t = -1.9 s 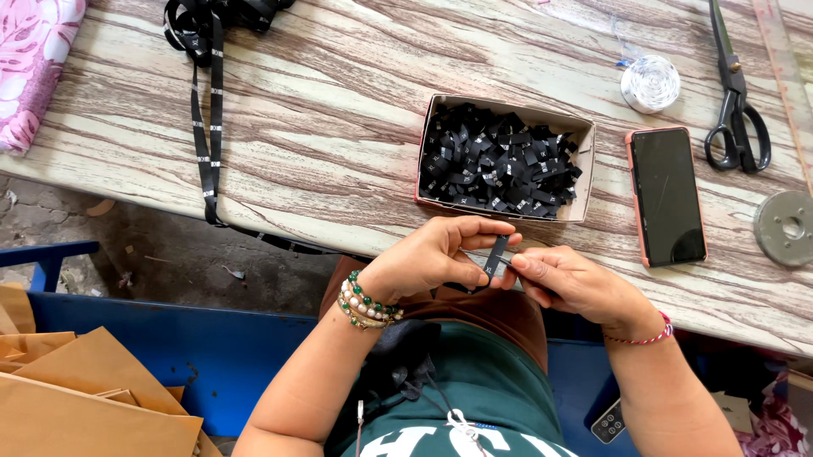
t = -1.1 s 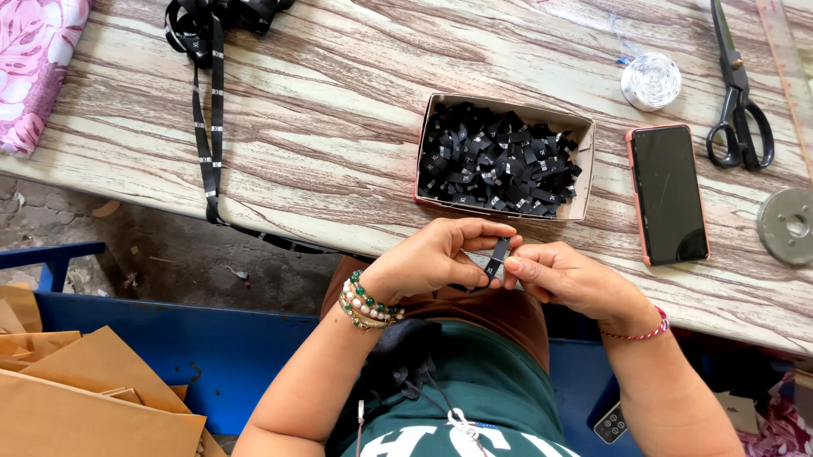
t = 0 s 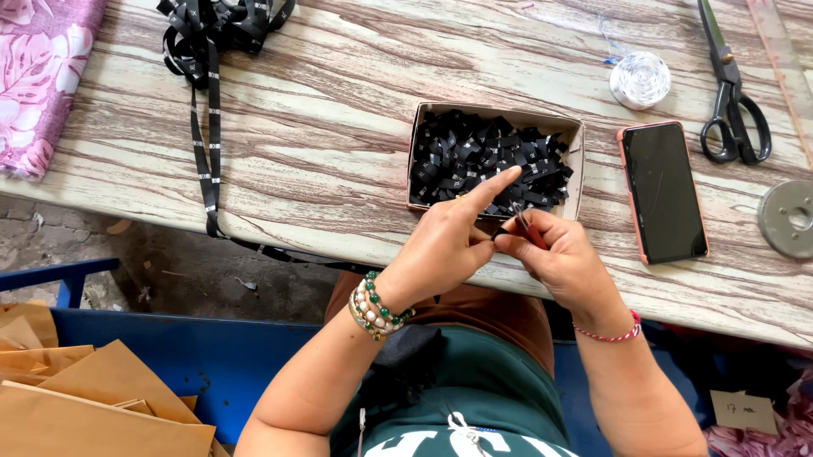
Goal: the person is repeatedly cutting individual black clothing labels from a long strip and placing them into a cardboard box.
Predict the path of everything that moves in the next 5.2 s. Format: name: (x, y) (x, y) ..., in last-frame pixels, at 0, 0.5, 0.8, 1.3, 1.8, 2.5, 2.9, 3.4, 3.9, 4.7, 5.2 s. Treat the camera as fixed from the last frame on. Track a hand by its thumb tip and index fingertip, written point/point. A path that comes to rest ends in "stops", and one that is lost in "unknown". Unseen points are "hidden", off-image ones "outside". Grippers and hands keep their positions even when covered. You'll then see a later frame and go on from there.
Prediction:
small red thread snips: (530, 231) (542, 212) (513, 255) (503, 257) (506, 258) (502, 271) (504, 260) (500, 263) stops
left hand: (481, 244)/(514, 167) (488, 269)/(509, 232) (485, 279)/(505, 229) (483, 283)/(506, 227) (483, 285)/(508, 229) (483, 285)/(509, 229) (483, 288)/(511, 231) stops
right hand: (497, 240)/(500, 232) (523, 219)/(520, 226) (519, 242)/(527, 288) (505, 243)/(528, 293) (507, 244)/(533, 294) (494, 265)/(521, 300) (505, 250)/(528, 294) (499, 251)/(527, 298) (497, 256)/(511, 294) (503, 259)/(514, 291) (499, 264)/(509, 292)

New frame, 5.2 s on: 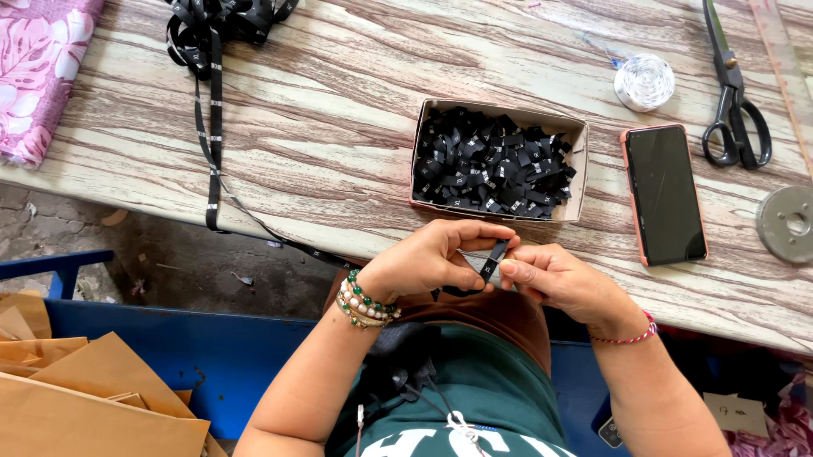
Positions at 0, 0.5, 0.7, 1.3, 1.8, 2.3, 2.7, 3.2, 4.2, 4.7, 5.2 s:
long black label strip: (277, 237) (276, 239) (279, 239) (282, 233) (281, 212) (285, 198) (284, 198) (283, 198) (289, 196) (304, 168) (294, 159)
small red thread snips: (500, 264) (508, 258) (542, 258) (549, 234) (547, 216) (531, 247) (510, 257) (503, 255) (547, 231) (541, 217) (512, 252)
left hand: (483, 289)/(513, 232) (482, 288)/(513, 229) (498, 273)/(526, 209) (496, 243)/(525, 173) (497, 266)/(518, 216) (493, 272)/(510, 226) (492, 275)/(511, 226) (493, 277)/(514, 229) (499, 253)/(512, 170) (499, 266)/(519, 228) (489, 266)/(510, 221)
right hand: (502, 262)/(511, 291) (512, 256)/(513, 283) (547, 247)/(527, 270) (530, 251)/(521, 242) (520, 227)/(523, 225) (543, 238)/(525, 256) (512, 242)/(527, 292) (505, 243)/(525, 286) (529, 244)/(523, 239) (517, 227)/(517, 229) (518, 243)/(527, 290)

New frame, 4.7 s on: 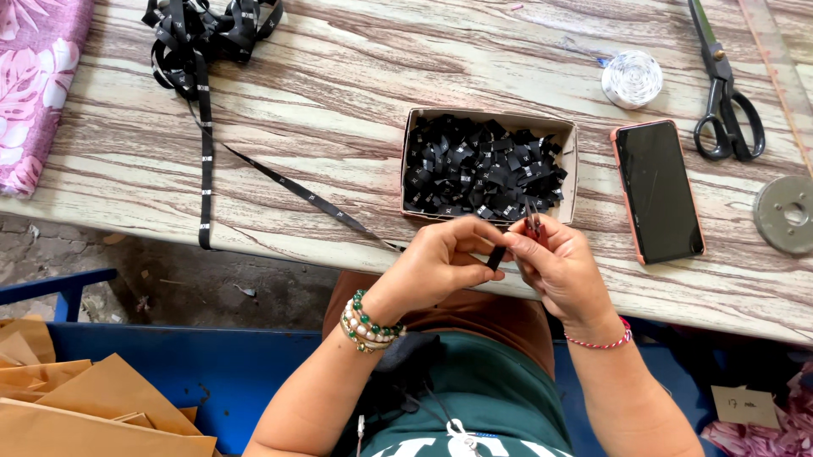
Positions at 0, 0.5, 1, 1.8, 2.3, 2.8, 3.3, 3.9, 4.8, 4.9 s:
long black label strip: (292, 187) (282, 178) (277, 177) (277, 179) (277, 178) (279, 179) (283, 181) (283, 180) (298, 171) (295, 174)
small red thread snips: (532, 223) (506, 260) (492, 259) (493, 256) (491, 263) (488, 266) (489, 265) (515, 245) (539, 218) (541, 218)
cut black label: hidden hidden hidden hidden hidden hidden (489, 249) (496, 233) hidden hidden
left hand: (493, 275)/(511, 236) (482, 275)/(502, 229) (476, 276)/(497, 227) (476, 275)/(497, 226) (476, 276)/(500, 229) (478, 278)/(505, 231) (477, 280)/(506, 231) (485, 270)/(509, 214) (497, 268)/(510, 242) (495, 269)/(513, 242)
right hand: (509, 234)/(509, 236) (511, 250)/(523, 297) (493, 244)/(513, 294) (493, 239)/(517, 293) (491, 247)/(516, 295) (491, 260)/(495, 292) (492, 259)/(496, 291) (522, 247)/(512, 270) (513, 226)/(513, 229) (513, 227)/(514, 228)

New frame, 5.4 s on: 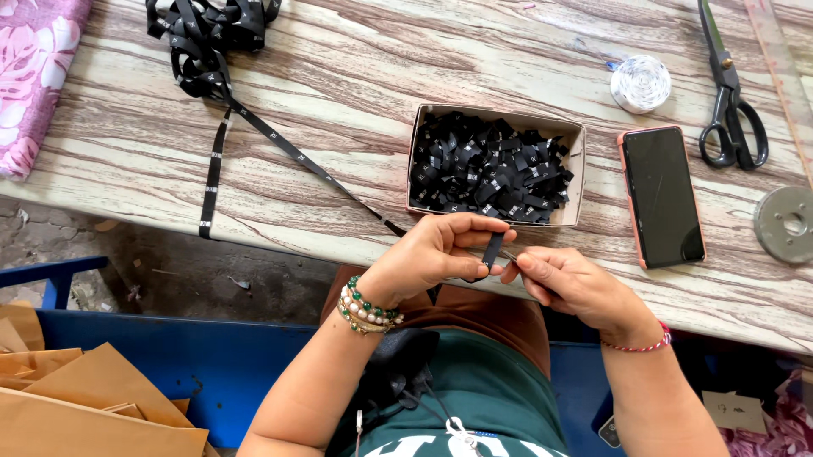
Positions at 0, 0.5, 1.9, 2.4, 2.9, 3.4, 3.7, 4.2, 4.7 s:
small red thread snips: (513, 258) (502, 262) (505, 249) (502, 259) (499, 261) (497, 262) (496, 262) (513, 251) (532, 238)
left hand: (491, 271)/(511, 223) (487, 273)/(510, 225) (484, 274)/(507, 224) (487, 275)/(511, 226) (486, 277)/(513, 230) (487, 275)/(514, 230) (487, 277)/(514, 230) (490, 263)/(509, 203) (478, 238)/(502, 168)
right hand: (519, 246)/(517, 287) (507, 253)/(526, 293) (504, 238)/(520, 287) (508, 251)/(512, 286) (503, 253)/(513, 288) (502, 258)/(503, 288) (501, 259)/(502, 287) (522, 247)/(511, 274) (522, 249)/(511, 239)

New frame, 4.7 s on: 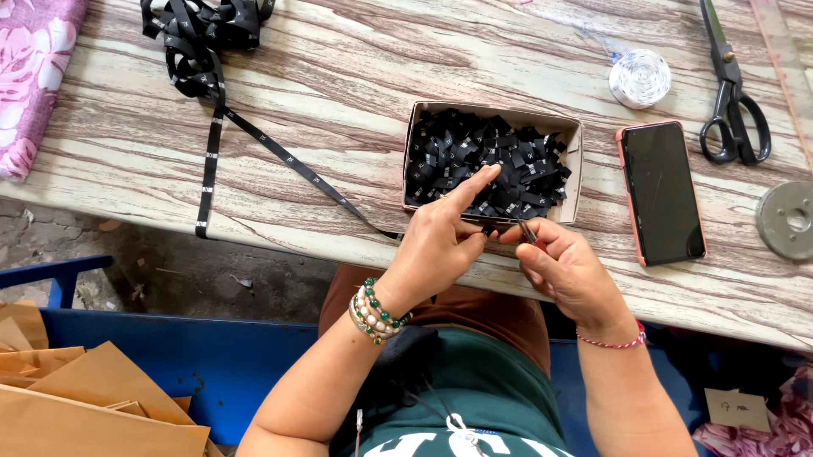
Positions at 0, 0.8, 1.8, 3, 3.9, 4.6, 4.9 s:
long black label strip: (290, 160) (307, 162) (298, 162) stops
small red thread snips: (530, 236) (565, 217) (507, 262) (513, 260) (505, 264) (501, 265) (519, 249)
cut black label: hidden hidden hidden hidden hidden (502, 248) (506, 221)
left hand: (475, 237)/(498, 167) (496, 270)/(520, 235) (490, 280)/(513, 230) (486, 280)/(512, 228) (486, 281)/(513, 229) (490, 277)/(519, 228) (490, 259)/(518, 203)
right hand: (520, 248)/(509, 238) (557, 226)/(541, 231) (515, 252)/(529, 294) (523, 255)/(515, 290) (508, 253)/(526, 299) (506, 263)/(510, 291) (527, 248)/(522, 278)

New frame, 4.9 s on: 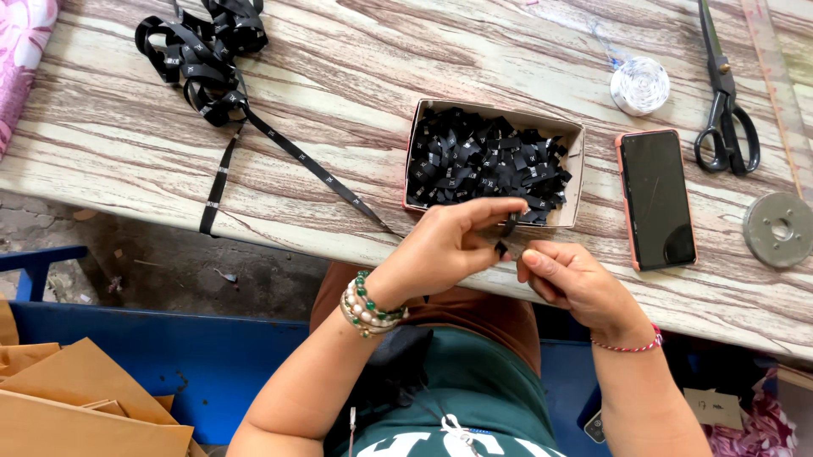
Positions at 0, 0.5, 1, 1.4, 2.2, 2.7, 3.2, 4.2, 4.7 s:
long black label strip: (301, 156) (297, 164) (302, 170) stops
small red thread snips: (521, 251) (540, 242) (555, 225) (517, 262) (510, 261) (508, 267) (509, 263) stops
left hand: (493, 261)/(523, 206) (489, 253)/(524, 190) (494, 268)/(517, 239) (495, 280)/(517, 228) (492, 281)/(514, 231) (491, 281)/(515, 228) (491, 282)/(515, 231) (494, 282)/(516, 230) (487, 283)/(512, 230)
right hand: (528, 250)/(523, 281) (510, 252)/(510, 238) (532, 229)/(528, 231) (527, 254)/(526, 292) (515, 249)/(532, 296) (509, 257)/(536, 301) (507, 247)/(534, 295) (510, 259)/(511, 291) (506, 256)/(510, 289)

